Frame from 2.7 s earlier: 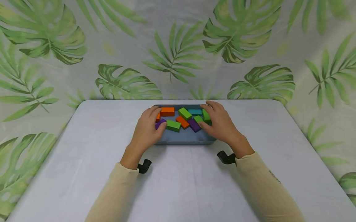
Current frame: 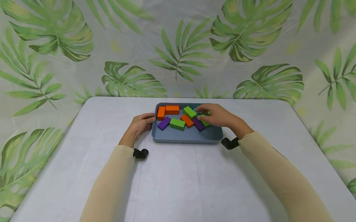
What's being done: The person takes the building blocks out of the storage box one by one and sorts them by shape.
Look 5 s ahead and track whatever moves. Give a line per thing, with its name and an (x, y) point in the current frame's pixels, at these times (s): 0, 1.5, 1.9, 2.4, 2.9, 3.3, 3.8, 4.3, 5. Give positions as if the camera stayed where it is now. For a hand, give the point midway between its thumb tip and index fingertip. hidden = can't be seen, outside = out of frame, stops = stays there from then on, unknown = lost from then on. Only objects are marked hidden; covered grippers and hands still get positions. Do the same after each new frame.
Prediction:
green rectangular block: (177, 124) (177, 124) (177, 124) (174, 117) (189, 110) (203, 107) (221, 103) (231, 103) (231, 105)
right hand: (199, 115) (180, 122) (179, 123) (176, 117) (191, 110) (205, 106) (222, 102) (232, 101) (232, 104)

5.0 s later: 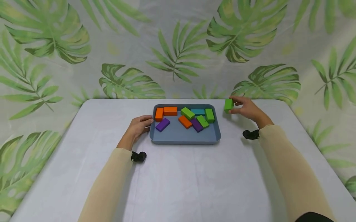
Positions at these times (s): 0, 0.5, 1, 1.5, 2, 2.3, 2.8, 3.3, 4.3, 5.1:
green rectangular block: (229, 105) (231, 108) (230, 111) (223, 112) stops
right hand: (230, 105) (233, 107) (233, 110) (227, 111) (226, 111) (227, 112) (227, 108) (215, 100) (194, 109) (189, 115)

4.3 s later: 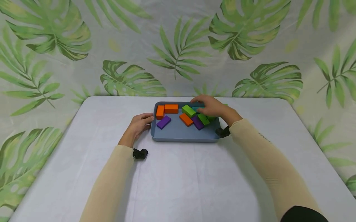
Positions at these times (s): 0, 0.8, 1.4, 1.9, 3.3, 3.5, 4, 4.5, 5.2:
green rectangular block: (189, 112) (189, 111) (189, 112) (189, 113) (193, 105) (200, 103) (224, 105) (239, 103) (242, 105)
right hand: (196, 107) (190, 113) (192, 111) (190, 113) (195, 104) (202, 102) (225, 105) (240, 103) (243, 105)

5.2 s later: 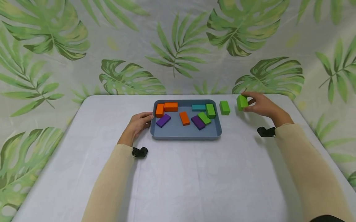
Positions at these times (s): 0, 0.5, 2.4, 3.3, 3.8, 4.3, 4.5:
green rectangular block: (242, 102) (241, 104) (235, 108) stops
right hand: (243, 102) (242, 104) (236, 107) (232, 95) (223, 99) (214, 105) (212, 107)

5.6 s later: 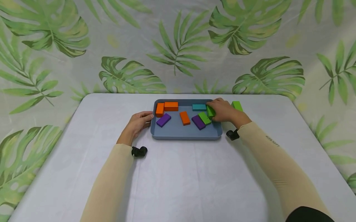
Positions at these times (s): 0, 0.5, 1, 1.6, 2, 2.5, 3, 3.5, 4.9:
green rectangular block: (211, 111) (211, 111) (213, 104) (225, 99) (236, 98) (249, 96) (254, 98) (253, 102) (251, 107)
right hand: (211, 110) (211, 111) (214, 104) (225, 99) (235, 98) (248, 96) (254, 98) (253, 102) (251, 106)

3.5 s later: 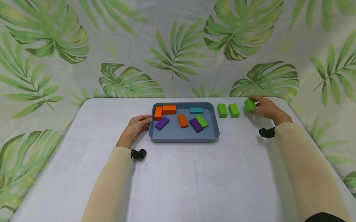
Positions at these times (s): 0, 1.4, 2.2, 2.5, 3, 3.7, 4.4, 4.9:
right hand: (250, 106) (248, 110) (245, 95) (237, 91) (225, 93) (193, 101) (178, 107) (173, 110)

